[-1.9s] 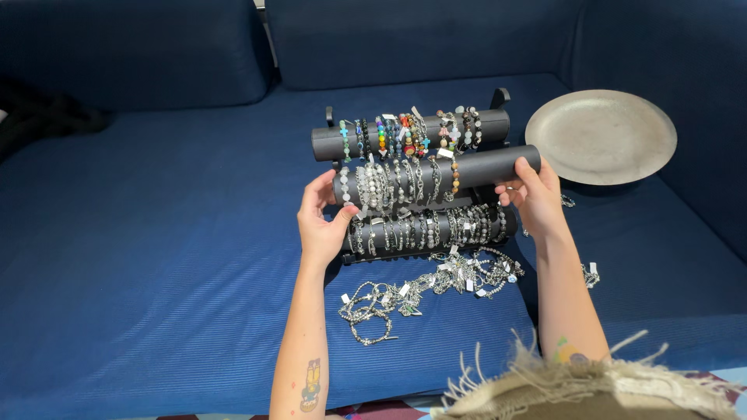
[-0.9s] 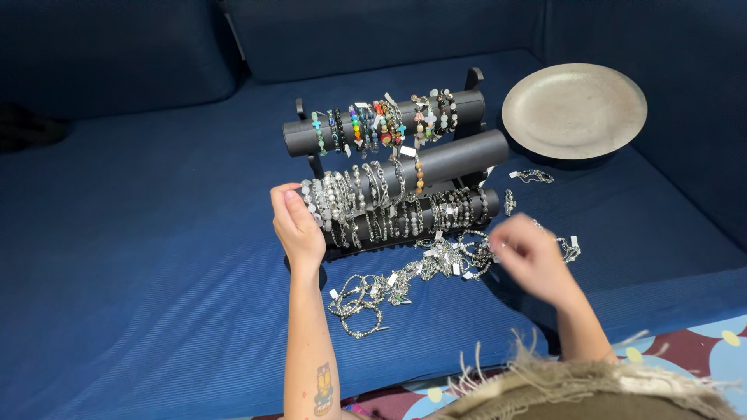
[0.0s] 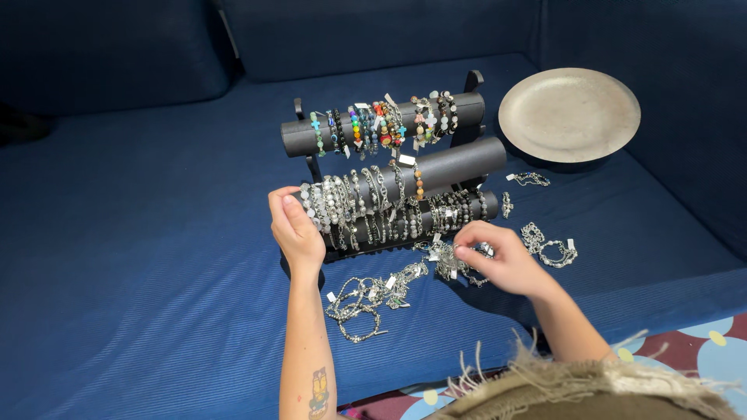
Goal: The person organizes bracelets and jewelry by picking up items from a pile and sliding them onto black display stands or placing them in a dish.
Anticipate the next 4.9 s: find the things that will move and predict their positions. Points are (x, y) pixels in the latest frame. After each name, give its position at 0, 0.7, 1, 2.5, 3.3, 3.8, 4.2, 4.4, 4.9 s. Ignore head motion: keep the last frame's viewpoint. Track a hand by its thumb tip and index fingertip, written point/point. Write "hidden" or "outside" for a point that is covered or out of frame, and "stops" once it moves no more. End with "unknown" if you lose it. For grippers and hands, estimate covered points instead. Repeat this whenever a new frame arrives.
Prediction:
dark bead and silver bracelet with tag: (480, 257) (514, 219) (530, 195) (506, 229) (509, 226) (535, 225) (531, 196) (525, 192) (506, 186)
right hand: (458, 253)/(458, 251) (511, 212)/(503, 193) (534, 184)/(525, 171) (501, 219)/(481, 222) (512, 218)/(505, 206) (535, 206)/(533, 207) (525, 199)/(524, 180) (519, 193)/(520, 172) (509, 172)/(502, 160)

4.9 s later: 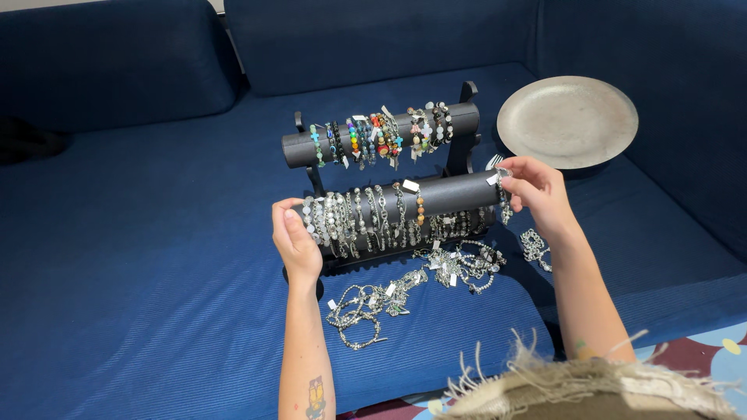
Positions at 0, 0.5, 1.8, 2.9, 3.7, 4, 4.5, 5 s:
black display tube with silver bracelets: (403, 204) (398, 195) (399, 201) (399, 204) (397, 192) stops
dark bead and silver bracelet with tag: (503, 194) (495, 170) (498, 180) (456, 196) (429, 183) stops
thin silver bracelet with blue beads: hidden hidden hidden hidden hidden hidden (450, 256) (521, 199)
right hand: (505, 180)/(498, 168) (509, 174)/(497, 168) (506, 200)/(496, 163) (455, 213)/(449, 172) (457, 241)/(453, 235) (426, 263)/(435, 263) (458, 241)/(458, 251) (521, 195)/(512, 183)

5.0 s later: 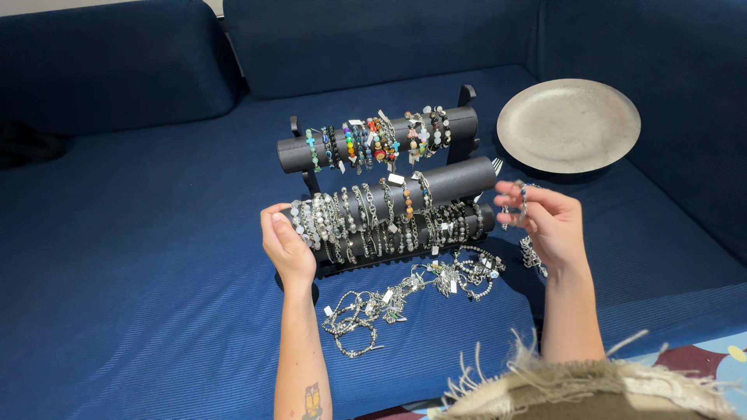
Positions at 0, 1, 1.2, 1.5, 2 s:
thin silver bracelet with blue beads: (519, 204) (469, 194) (459, 192) (451, 180) (439, 180)
left hand: (275, 214)/(292, 209) (282, 212)/(298, 209) (285, 209)/(299, 205) (283, 203)/(296, 199) (288, 196)/(298, 192)
right hand: (520, 200)/(511, 188) (474, 210)/(472, 184) (458, 206)/(463, 188) (448, 193)/(451, 172) (481, 170)/(482, 159)

